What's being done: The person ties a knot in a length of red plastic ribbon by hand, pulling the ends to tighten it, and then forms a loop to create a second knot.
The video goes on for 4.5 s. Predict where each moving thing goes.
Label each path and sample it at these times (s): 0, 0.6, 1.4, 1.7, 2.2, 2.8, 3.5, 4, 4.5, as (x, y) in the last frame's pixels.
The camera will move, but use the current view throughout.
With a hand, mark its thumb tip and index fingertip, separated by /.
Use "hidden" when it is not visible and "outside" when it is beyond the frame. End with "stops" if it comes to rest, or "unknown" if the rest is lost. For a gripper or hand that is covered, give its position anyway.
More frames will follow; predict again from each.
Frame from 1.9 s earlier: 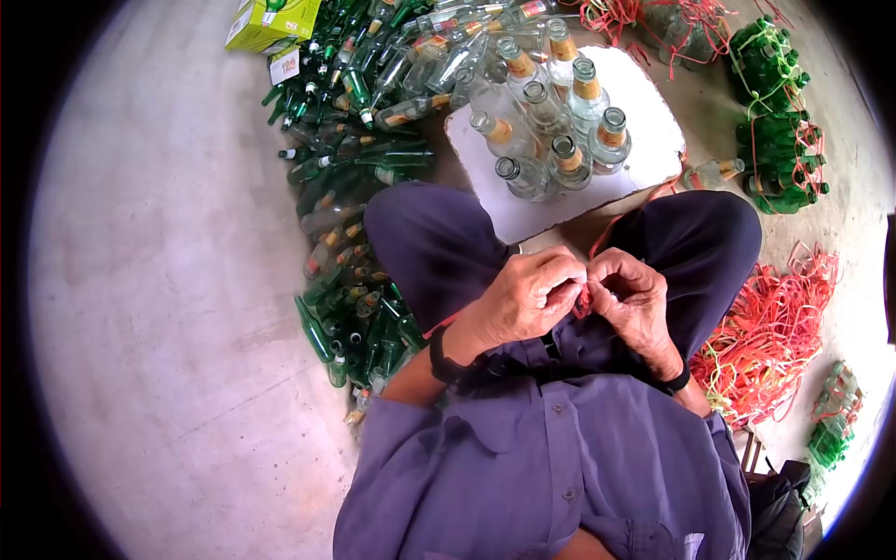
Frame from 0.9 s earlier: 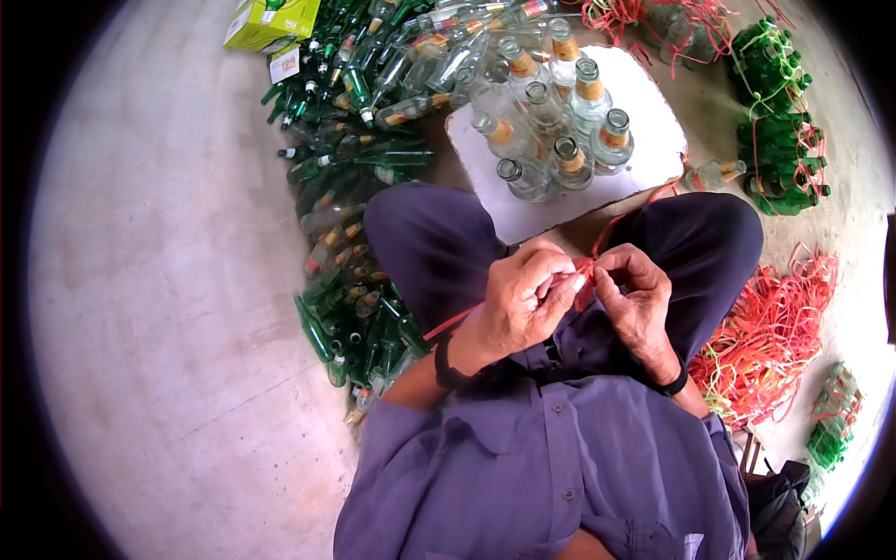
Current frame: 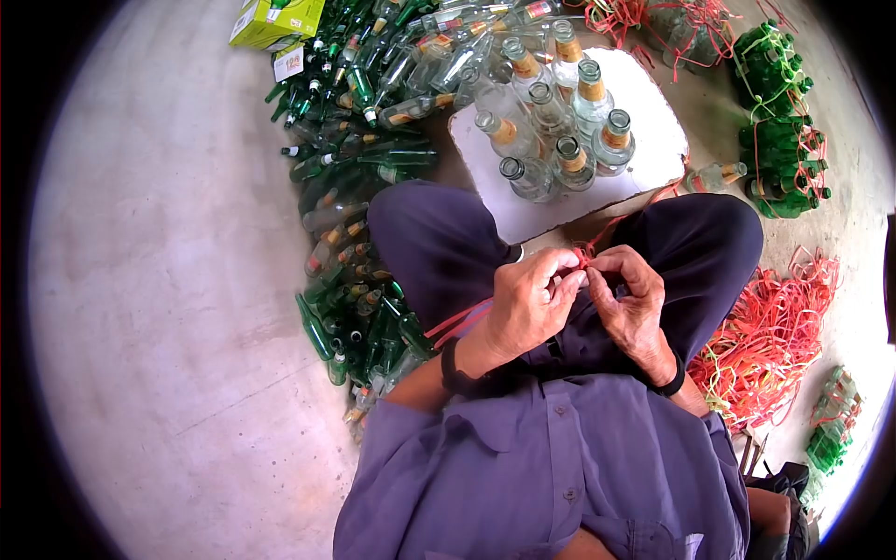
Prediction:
red plastic ribbon: (582, 262) (583, 265) (575, 293) (585, 291) (579, 288) (586, 282) (586, 274) (581, 288) (575, 274)
left hand: (581, 270)/(575, 259) (571, 266)/(574, 259) (569, 276)/(568, 277) (572, 279)/(574, 281) (571, 273)/(572, 273) (576, 275)/(580, 272) (574, 272)/(575, 263) (571, 275)/(575, 270) (563, 265)/(562, 260)
right hand: (592, 269)/(598, 264) (588, 272)/(593, 273) (583, 279)/(583, 283) (586, 271)/(585, 277) (584, 270)/(584, 278) (596, 277)/(599, 278) (596, 267)/(599, 272) (589, 266)/(589, 274) (608, 256)/(609, 273)

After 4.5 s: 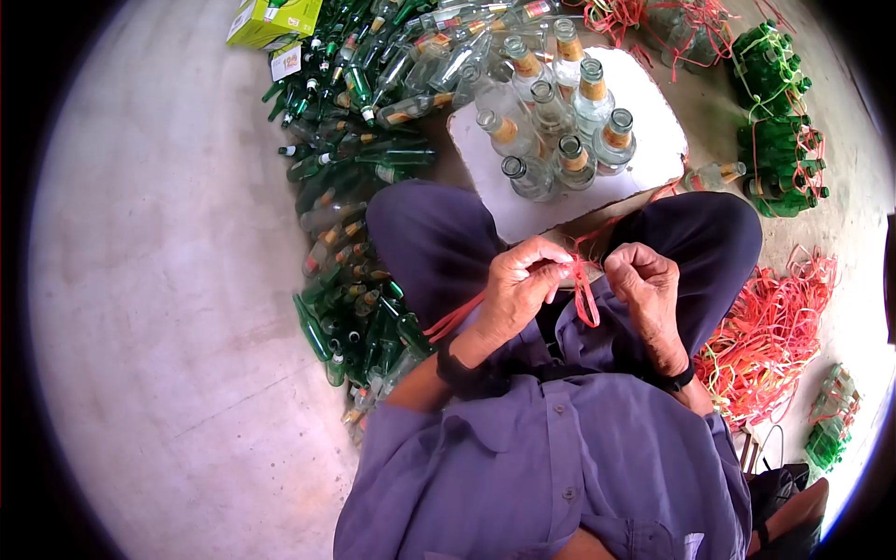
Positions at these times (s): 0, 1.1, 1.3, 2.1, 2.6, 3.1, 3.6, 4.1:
red plastic ribbon: (580, 273) (584, 279) (580, 296) (567, 304) (571, 303) (576, 298) (577, 290) (579, 287)
left hand: (567, 264)/(566, 259) (574, 275)/(578, 270) (568, 281)/(574, 278) (565, 283)/(565, 280) (565, 285)/(567, 280) (573, 285)/(571, 285) (569, 277)/(572, 279) (573, 271)/(574, 271)
right hand: (613, 256)/(613, 272) (603, 262)/(601, 253) (592, 265)/(584, 251) (584, 289)/(578, 284) (579, 302)/(577, 293) (582, 292)/(583, 291) (597, 274)/(599, 273) (587, 284)/(612, 275)

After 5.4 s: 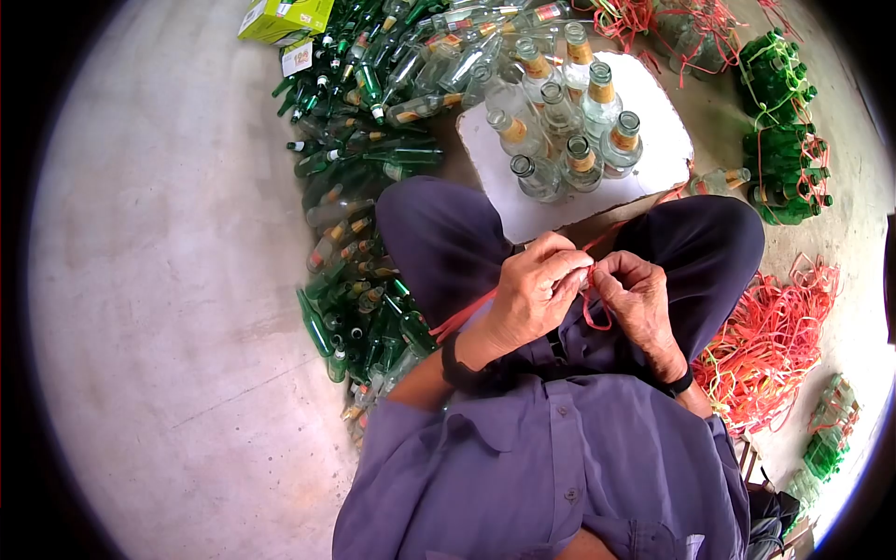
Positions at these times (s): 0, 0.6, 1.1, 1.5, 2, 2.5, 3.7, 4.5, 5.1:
red plastic ribbon: (588, 277) (594, 274) (597, 276) (598, 276) (595, 278) (592, 280) (591, 286) (589, 258) (583, 265)
left hand: (579, 267)/(587, 254) (581, 276)/(582, 264) (584, 279)/(584, 270) (582, 268)/(589, 260) (581, 272)/(585, 262) (581, 273)/(583, 267) (582, 281)/(581, 273) (588, 272)/(581, 261) (574, 271)/(573, 267)

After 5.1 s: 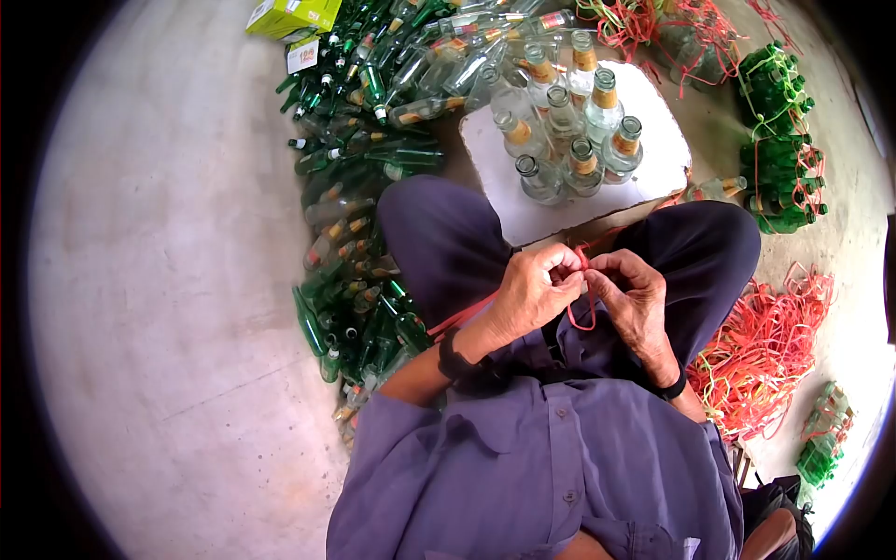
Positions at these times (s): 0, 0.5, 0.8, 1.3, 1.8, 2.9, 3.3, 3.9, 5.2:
red plastic ribbon: (584, 265) (581, 271) (586, 272) (586, 268) (590, 260) (554, 263) (537, 259) (427, 202) (510, 236)
left hand: (575, 271)/(574, 267) (574, 278)/(573, 273) (575, 275)/(571, 269) (576, 273)/(579, 264) (557, 247)/(563, 243) (516, 206)/(537, 226) (484, 192)/(518, 223) (312, 154)/(343, 161) (423, 210)/(426, 206)
right hand: (594, 269)/(595, 264) (587, 276)/(593, 279) (591, 275)/(594, 278) (593, 271)/(594, 277) (599, 258)/(598, 269) (567, 267)/(561, 269) (548, 279)/(545, 271) (618, 265)/(616, 252) (804, 223)/(805, 210)

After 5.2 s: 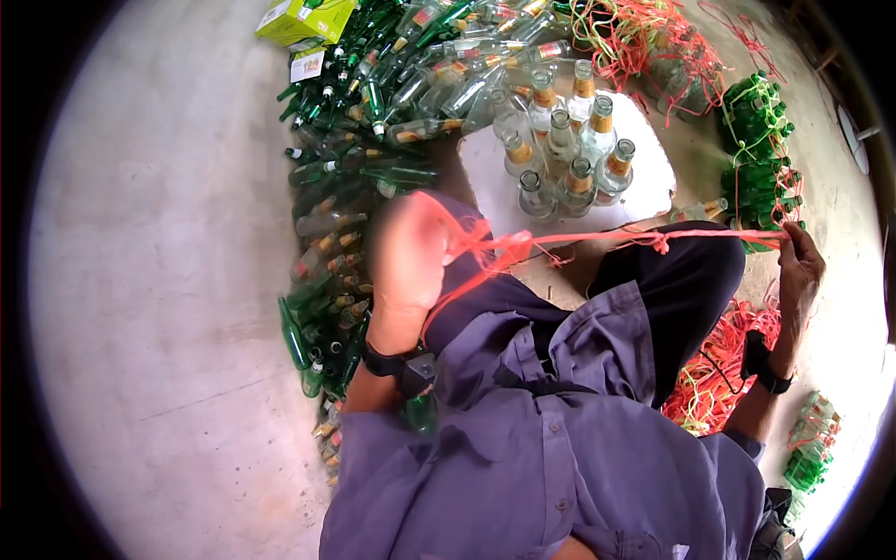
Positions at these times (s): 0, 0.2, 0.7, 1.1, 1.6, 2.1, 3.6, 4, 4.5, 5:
red plastic ribbon: (515, 244) (534, 262) (545, 256) (648, 253) (569, 253) (571, 268) (585, 239) (572, 249) (566, 255) (557, 264)
left hand: (437, 213)/(438, 211) (484, 222)/(480, 222) (451, 195)/(467, 204) (474, 193)/(494, 194) (493, 192)/(511, 220) (517, 207)/(541, 234) (532, 237)/(536, 243) (513, 225)/(519, 231) (549, 247)/(539, 231) (547, 249)/(551, 250)
right hand: (782, 232)/(783, 221) (785, 273)/(786, 265) (766, 300)/(762, 291) (876, 263)/(882, 250) (785, 293)/(791, 276) (590, 285)/(595, 261) (600, 256)/(590, 249) (600, 264)/(591, 254) (583, 278)/(575, 267) (573, 281)/(562, 272)

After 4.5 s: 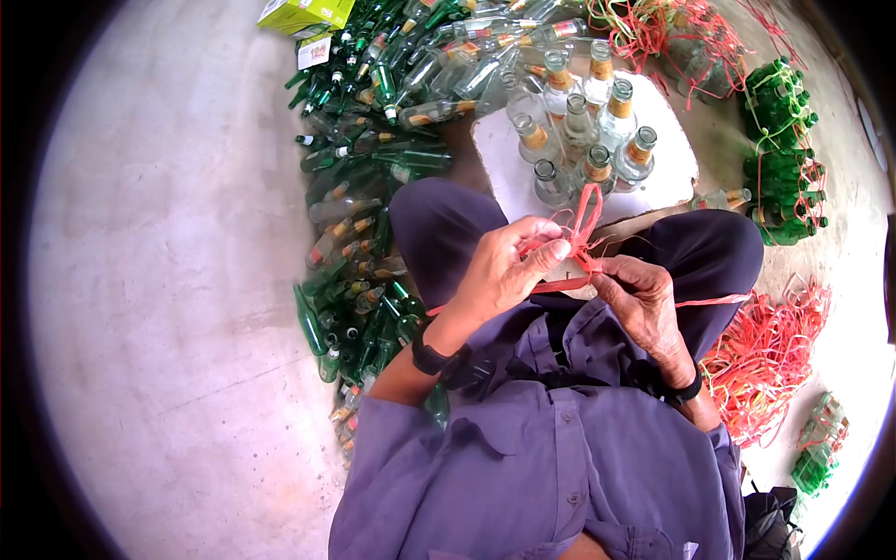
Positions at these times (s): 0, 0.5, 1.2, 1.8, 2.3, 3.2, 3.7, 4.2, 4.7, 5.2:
red plastic ribbon: (581, 252) (572, 261) (570, 257) (576, 263) (585, 271) (589, 272) (587, 271) (597, 257) (589, 254) (589, 256)
left hand: (563, 245)/(553, 225) (561, 245)/(566, 245) (558, 237)/(565, 245) (569, 246)/(575, 256) (576, 257)/(579, 264) (581, 259)/(580, 252) (578, 256)/(577, 250) (559, 272)/(556, 263) (584, 268)/(581, 257) (585, 268)/(575, 257)
right hand: (598, 276)/(591, 265) (588, 280)/(578, 269) (612, 257)/(602, 265) (621, 261)/(623, 230) (589, 273)/(583, 271) (580, 297)/(584, 243) (594, 272)/(589, 275) (607, 256)/(602, 262) (599, 254)/(594, 257) (598, 257)/(592, 261)

